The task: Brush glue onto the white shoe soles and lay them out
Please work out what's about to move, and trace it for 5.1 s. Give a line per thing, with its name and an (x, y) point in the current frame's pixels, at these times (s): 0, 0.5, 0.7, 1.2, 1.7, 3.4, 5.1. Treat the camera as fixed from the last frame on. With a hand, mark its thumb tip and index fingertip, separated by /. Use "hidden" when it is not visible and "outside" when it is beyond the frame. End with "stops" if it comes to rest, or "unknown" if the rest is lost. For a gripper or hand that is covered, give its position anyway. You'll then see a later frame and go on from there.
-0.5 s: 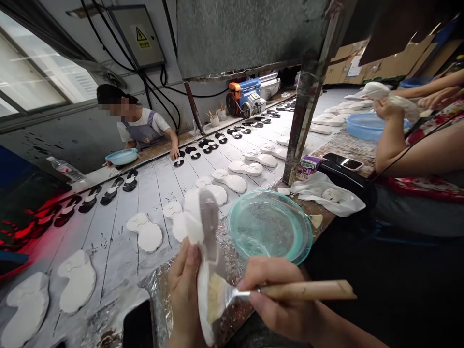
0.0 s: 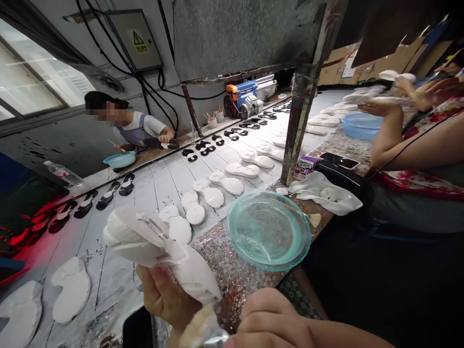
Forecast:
wooden-handled glue brush: (218, 335) (251, 310) (244, 314) (233, 317) (293, 274) (265, 225) (280, 275)
white shoe sole: hidden hidden hidden hidden (113, 290) (81, 274) (81, 274)
white shoe sole: (192, 207) (192, 207) (192, 207) (192, 207) (192, 207) hidden (205, 241)
left hand: (155, 261)/(135, 244) (141, 260)/(133, 241) (142, 257)/(128, 240) (133, 262)/(126, 243) (113, 275)/(124, 257) unknown
right hand: outside/(221, 337) (254, 316)/(239, 319) (242, 312)/(228, 313) (237, 323)/(224, 320) (263, 258)/(254, 257) (257, 230)/(258, 233) (255, 277)/(245, 275)

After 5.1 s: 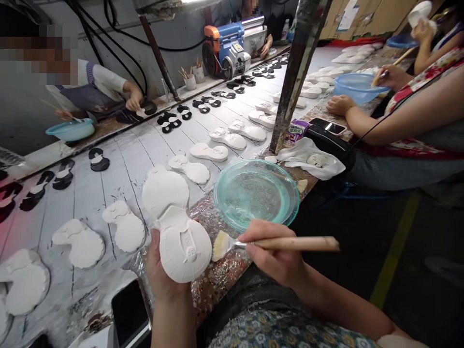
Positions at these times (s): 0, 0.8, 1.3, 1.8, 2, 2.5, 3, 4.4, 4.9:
wooden-handled glue brush: (274, 244) (192, 324) (263, 287) (257, 267) (260, 265) (252, 201) (252, 203) (250, 216) (239, 214)
white shoe sole: (174, 224) (136, 227) (156, 229) (188, 227) (195, 229) (182, 240) (171, 249) (157, 247) (189, 249)
left hand: (150, 231)/(174, 215) (132, 247)/(158, 223) (137, 238)/(170, 225) (172, 245)/(187, 237) (173, 233)/(191, 227) unknown
right hand: (247, 249)/(236, 249) (199, 341)/(193, 326) (231, 283)/(217, 286) (230, 259)/(225, 260) (230, 267)/(222, 266) (243, 201)/(251, 211) (241, 197)/(244, 212) (230, 224)/(227, 234) (226, 209)/(224, 219)

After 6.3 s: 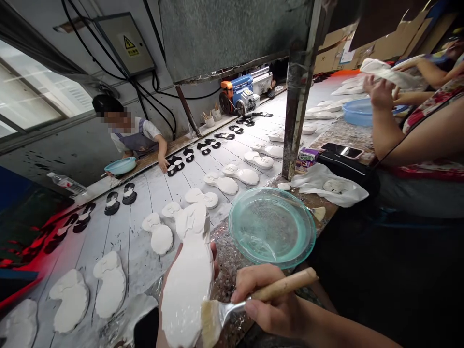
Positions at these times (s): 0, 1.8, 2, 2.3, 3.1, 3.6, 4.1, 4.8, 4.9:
wooden-handled glue brush: (260, 298) (284, 312) (201, 334) (222, 324) (243, 324) (243, 310) (267, 294) (291, 229) (287, 227)
white shoe sole: (188, 274) hidden hidden hidden hidden hidden hidden (99, 267) (99, 267)
white shoe sole: (202, 198) (202, 198) (202, 198) (202, 198) (202, 198) (202, 198) (202, 198) (180, 214) (181, 212)
left hand: (189, 249)/(208, 244) (172, 257)/(172, 242) (165, 268)/(153, 250) (158, 266)/(141, 251) (138, 266)/(125, 249) unknown
right hand: (249, 313)/(236, 309) (251, 303)/(241, 302) outside/(213, 347) outside/(224, 344) (248, 329)/(235, 327) (245, 316)/(229, 311) (259, 284)/(246, 281) (268, 223)/(267, 219) (267, 222)/(265, 220)

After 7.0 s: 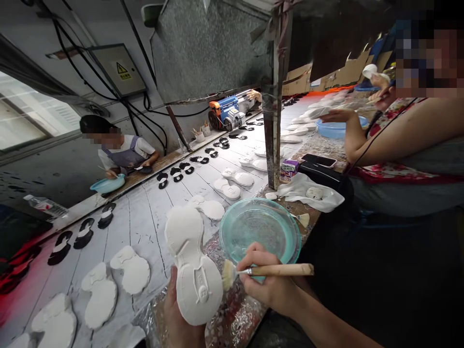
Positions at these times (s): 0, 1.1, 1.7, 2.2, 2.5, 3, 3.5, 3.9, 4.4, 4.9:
wooden-handled glue brush: (268, 271) (203, 340) (267, 302) (274, 239) (248, 237) (248, 243) (250, 256) (203, 321) (216, 321) (271, 280)
white shoe sole: (192, 264) hidden (190, 273) (173, 265) (177, 273) (182, 284) (196, 273) (192, 273) (186, 273) (183, 301)
right hand: (243, 282)/(235, 281) outside (228, 294)/(224, 296) (245, 240)/(243, 245) (242, 246)/(248, 251) (242, 250)/(251, 256) (233, 251)/(231, 263) (213, 323)/(210, 325) (212, 338)/(205, 333) (239, 282)/(238, 297)

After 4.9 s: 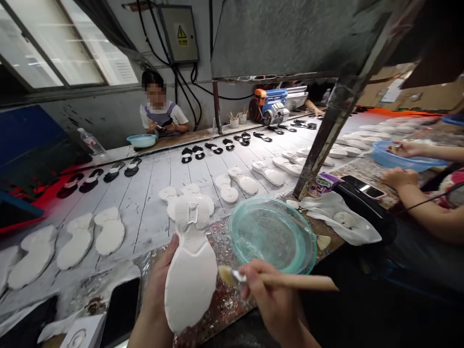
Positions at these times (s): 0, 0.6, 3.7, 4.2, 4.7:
wooden-handled glue brush: (278, 280) (289, 260) (273, 298) (259, 308) (244, 319)
white shoe sole: (191, 261) (203, 278) (207, 254) (190, 246) (171, 236)
left hand: (184, 239)/(201, 234) (200, 248)/(210, 239) (205, 252)/(205, 242) unknown
right hand: (243, 268)/(237, 281) (251, 255)/(244, 258) (245, 304)/(234, 297) unknown

